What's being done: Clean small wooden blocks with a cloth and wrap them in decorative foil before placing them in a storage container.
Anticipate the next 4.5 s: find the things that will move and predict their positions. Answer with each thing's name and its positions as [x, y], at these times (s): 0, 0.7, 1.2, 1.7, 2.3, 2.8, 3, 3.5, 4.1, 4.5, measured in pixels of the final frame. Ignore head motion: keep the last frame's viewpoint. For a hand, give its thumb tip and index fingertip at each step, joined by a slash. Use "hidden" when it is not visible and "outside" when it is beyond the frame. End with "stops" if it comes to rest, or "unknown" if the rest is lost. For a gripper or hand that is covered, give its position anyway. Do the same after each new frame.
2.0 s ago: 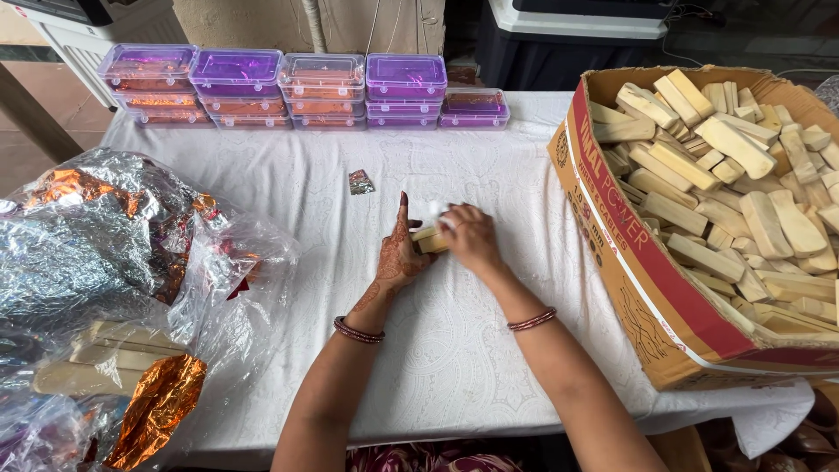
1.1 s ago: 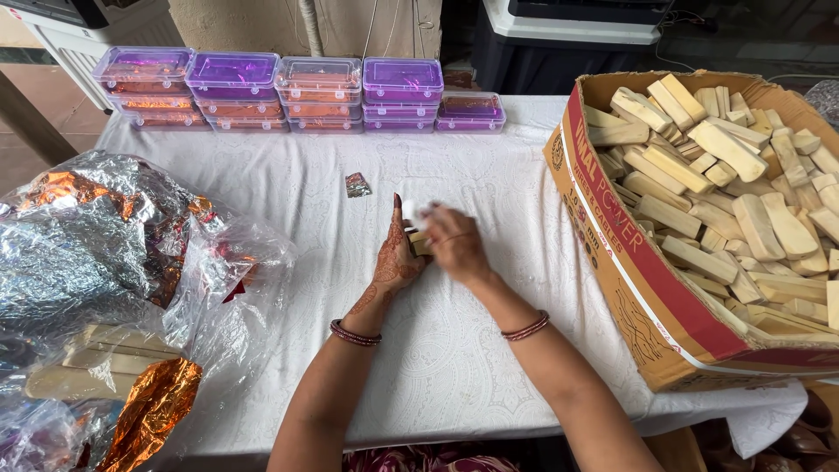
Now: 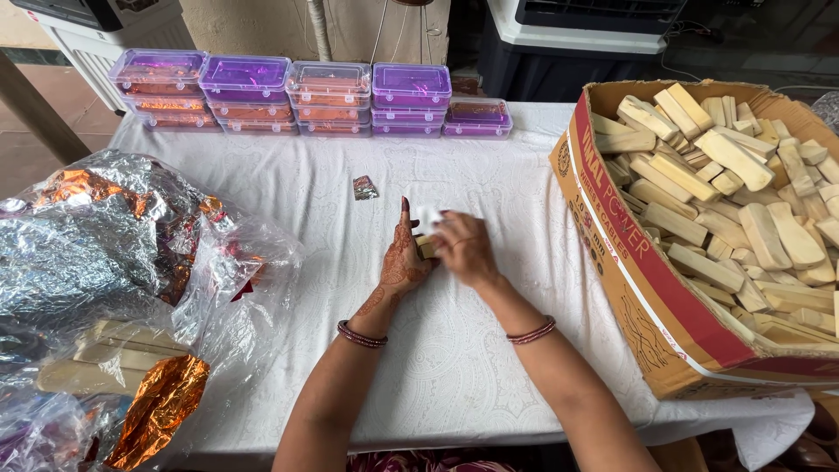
pair of small wooden blocks: [427, 245] [421, 251] [424, 249] [426, 246] [426, 245] [432, 246] [428, 244] [430, 226] [440, 241] [442, 252]
small white cloth: [431, 219] [420, 233] [418, 230] [427, 229] [427, 234] [439, 223] [435, 231] [468, 210] [464, 210] [459, 207]
left hand: [431, 250]/[415, 216] [430, 254]/[399, 203] [435, 262]/[403, 205] [433, 239]/[415, 215] [433, 258]/[419, 219] [435, 260]/[413, 206] [431, 256]/[407, 203] [425, 226]/[415, 206] [421, 233]/[434, 220] [430, 236]/[444, 228]
right hand: [436, 233]/[440, 224] [426, 246]/[424, 233] [435, 239]/[426, 228] [434, 230]/[438, 224] [437, 233]/[436, 223] [442, 231]/[444, 218] [436, 241]/[436, 227] [470, 212]/[469, 190] [465, 215]/[470, 198] [448, 222]/[459, 215]

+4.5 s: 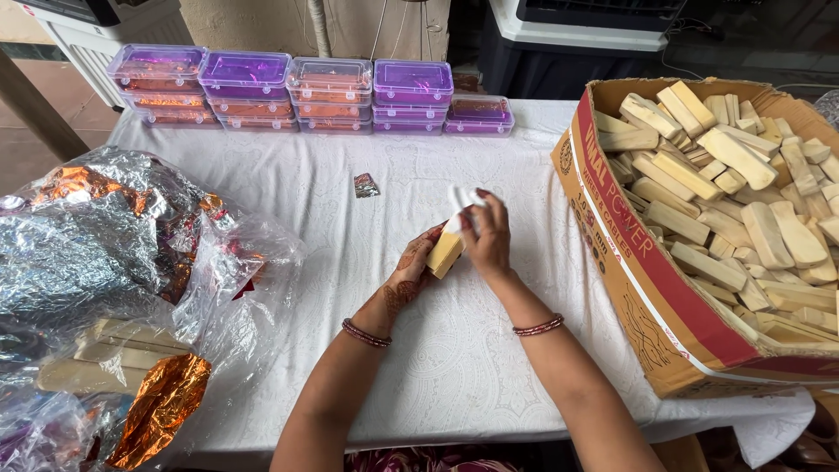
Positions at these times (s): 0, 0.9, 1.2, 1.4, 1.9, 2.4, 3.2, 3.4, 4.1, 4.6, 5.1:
pair of small wooden blocks: [446, 250] [437, 246] [436, 243] [435, 236] [437, 261] [421, 253] [448, 243] [428, 253] [419, 224] [419, 233] [408, 232]
small white cloth: [463, 206] [460, 211] [459, 230] [463, 210] [443, 217] [425, 208] [464, 203] [426, 212] [424, 219] [429, 209] [457, 206]
left hand: [433, 234]/[448, 226] [448, 250]/[432, 217] [449, 254]/[420, 207] [440, 236]/[402, 206] [430, 238]/[438, 224] [414, 231]/[425, 224] [451, 244]/[449, 225] [430, 237]/[436, 223] [396, 228]/[410, 219] [405, 230]/[417, 219] [391, 220]/[407, 213]
right hand: [452, 221]/[463, 213] [458, 215]/[465, 205] [451, 229]/[458, 224] [466, 214]/[471, 209] [445, 230]/[449, 220] [421, 246]/[422, 212] [477, 207]/[472, 192] [436, 238]/[434, 211] [421, 251]/[424, 237] [420, 250]/[430, 209] [450, 224]/[453, 209]

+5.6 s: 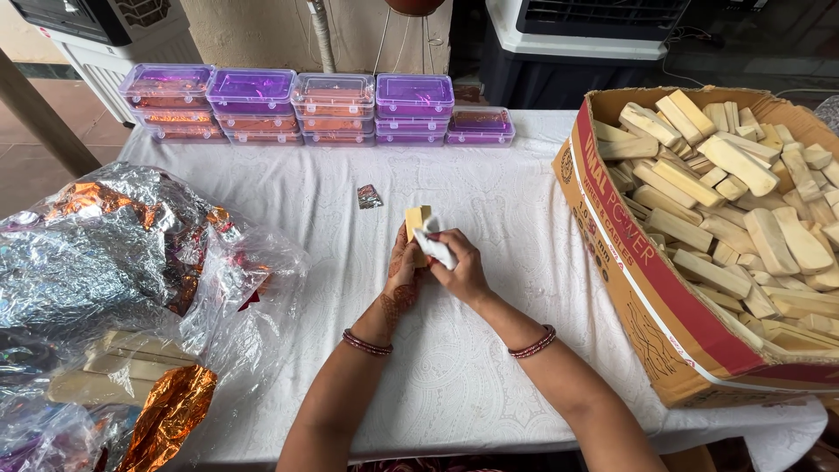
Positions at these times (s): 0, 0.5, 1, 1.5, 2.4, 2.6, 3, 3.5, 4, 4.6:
pair of small wooden blocks: [417, 226] [451, 242] [444, 250] [440, 251] [433, 246] [420, 247] [433, 247] [422, 248] [435, 245] [451, 242]
small white cloth: [434, 244] [479, 197] [455, 223] [455, 225] [454, 229] [431, 222] [453, 226] [429, 227] [418, 237] [448, 223]
left hand: [417, 242]/[416, 224] [452, 249]/[442, 226] [441, 275]/[421, 217] [433, 274]/[427, 219] [432, 268]/[407, 205] [427, 250]/[404, 209] [431, 264]/[398, 203] [430, 258]/[403, 205] [429, 256]/[409, 212] [447, 262]/[442, 222]
right hand: [431, 262]/[431, 239] [468, 217]/[478, 190] [459, 230]/[458, 224] [455, 237]/[456, 225] [463, 233]/[461, 223] [447, 232]/[439, 224] [453, 241]/[461, 225] [434, 249]/[435, 223] [428, 252]/[424, 228] [462, 223]/[452, 226]

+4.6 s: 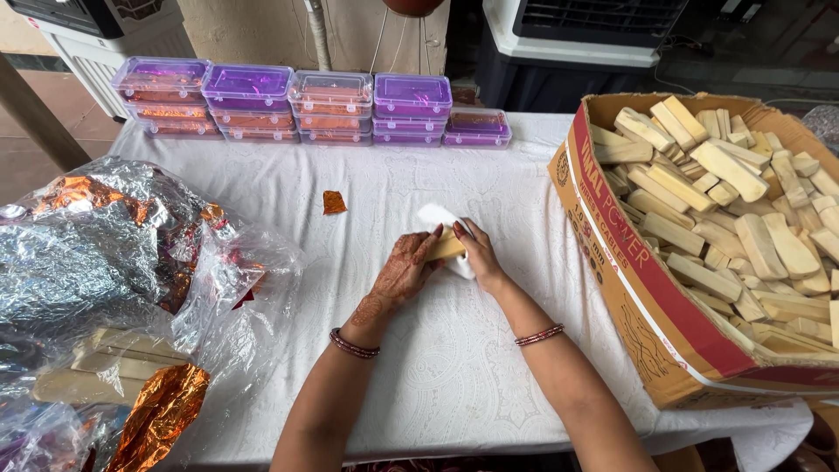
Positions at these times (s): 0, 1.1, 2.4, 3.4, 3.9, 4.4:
pair of small wooden blocks: [446, 244] hidden [431, 270] [428, 226] [433, 247] [438, 262]
small white cloth: [443, 226] [419, 228] [426, 234] [408, 239] [454, 213] [449, 214]
left hand: [442, 264]/[438, 225] [429, 244]/[444, 245] [424, 246]/[436, 239] [404, 238]/[422, 229] [421, 239]/[432, 225] [434, 250]/[443, 240]
right hand: [458, 226]/[447, 228] [424, 253]/[424, 217] [427, 247]/[426, 220] [410, 269]/[400, 246] [454, 237]/[450, 211] [445, 232]/[449, 211]

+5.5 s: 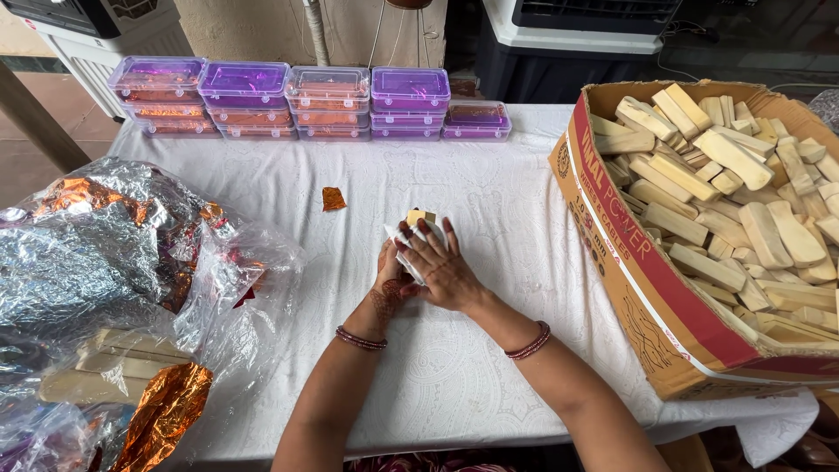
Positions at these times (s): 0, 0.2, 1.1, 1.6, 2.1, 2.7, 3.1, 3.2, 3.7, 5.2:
pair of small wooden blocks: [419, 223] [432, 265] [431, 254] [439, 247] [450, 251] [428, 263] [429, 222] [421, 261] hidden [426, 269]
small white cloth: [404, 246] [441, 215] [438, 220] [460, 207] [467, 204] [435, 219] [409, 253] [420, 230] [418, 240] [441, 251]
left hand: [400, 233]/[416, 228] [428, 244]/[439, 232] [416, 237]/[428, 227] [421, 235]/[439, 229] [442, 247]/[450, 240] [425, 238]/[436, 231] [405, 235]/[422, 231] [414, 241]/[428, 235] [422, 240]/[431, 229] unknown
right hand: [403, 290]/[400, 232] [432, 242]/[436, 206] [439, 253]/[436, 218] [458, 232]/[457, 202] [467, 220]/[463, 205] [429, 256]/[440, 211] [415, 284]/[410, 238] [420, 265]/[424, 222] [421, 271]/[420, 227] [438, 253]/[439, 239]

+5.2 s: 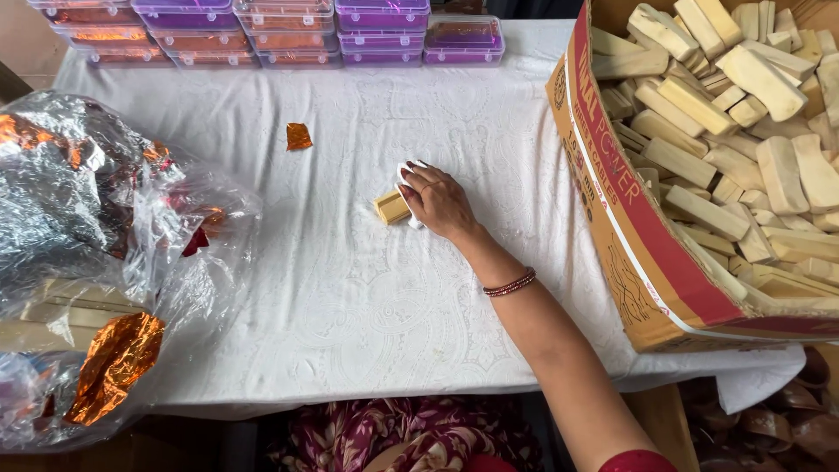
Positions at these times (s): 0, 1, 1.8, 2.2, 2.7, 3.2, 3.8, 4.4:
pair of small wooden blocks: [392, 206] [392, 206] [412, 181] [421, 170] [415, 189] [414, 200] [406, 196] [405, 200]
small white cloth: [408, 184] [404, 179] [428, 146] [457, 124] [427, 133] [410, 146] [399, 142] [393, 144]
right hand: [403, 186]/[406, 171] [399, 182]/[402, 169] [430, 161]/[439, 124] [439, 142]/[466, 107] [409, 168]/[423, 121] [399, 178]/[409, 131] [389, 173]/[391, 139] [374, 191]/[386, 133]

